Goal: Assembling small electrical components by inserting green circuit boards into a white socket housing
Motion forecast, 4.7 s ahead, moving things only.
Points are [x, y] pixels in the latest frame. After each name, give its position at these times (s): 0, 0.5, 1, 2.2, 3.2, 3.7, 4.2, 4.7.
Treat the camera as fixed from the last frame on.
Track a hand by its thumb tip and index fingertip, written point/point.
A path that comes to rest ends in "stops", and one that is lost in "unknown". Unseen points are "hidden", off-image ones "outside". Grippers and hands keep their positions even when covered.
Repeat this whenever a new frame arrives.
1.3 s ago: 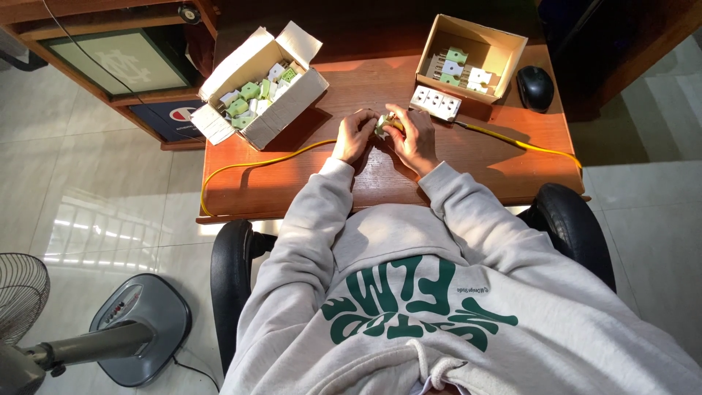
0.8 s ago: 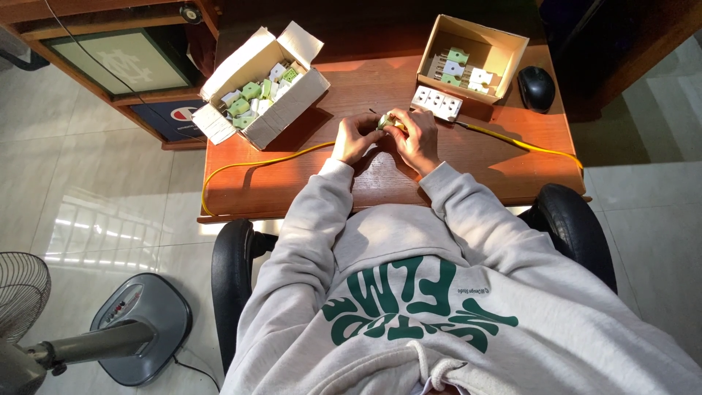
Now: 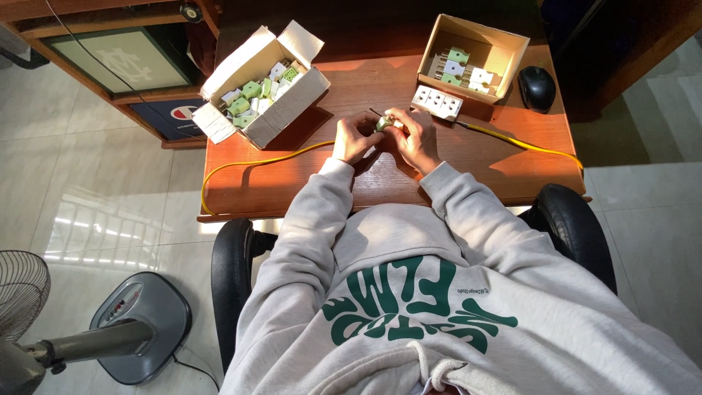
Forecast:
green electrical plug: [383, 124] [368, 108] [365, 101] [369, 107] stops
small orange-handled screwdriver: [393, 122] [396, 123] [420, 115] [404, 124] stops
left hand: [383, 135]/[384, 122] [376, 119]/[369, 111] [370, 112]/[362, 107] [376, 118]/[366, 110] stops
right hand: [382, 126]/[387, 111] [393, 122]/[397, 103] [421, 115]/[421, 111] [398, 129]/[411, 120] [400, 129]/[415, 125] [403, 124]/[413, 117] stops

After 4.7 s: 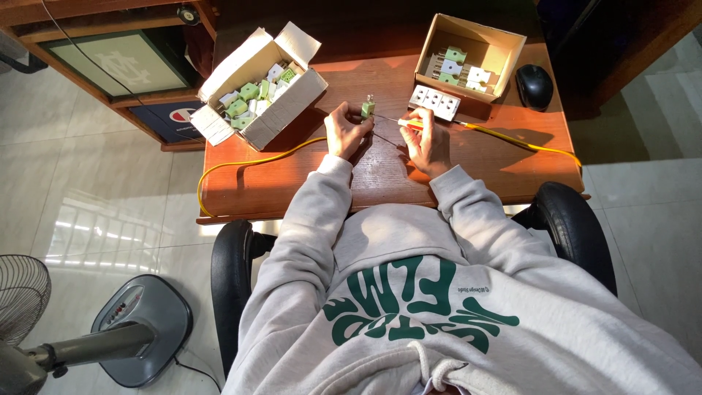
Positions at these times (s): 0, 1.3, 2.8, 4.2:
green electrical plug: [367, 108] [368, 109] [360, 104] [368, 123]
small orange-handled screwdriver: [403, 122] [402, 124] [407, 118] [373, 97]
left hand: [375, 119]/[366, 112] [375, 121]/[366, 114] [369, 115]/[360, 108] [370, 133]/[362, 119]
right hand: [399, 124]/[411, 117] [395, 128]/[408, 122] [409, 116]/[413, 116] [435, 124]/[453, 91]

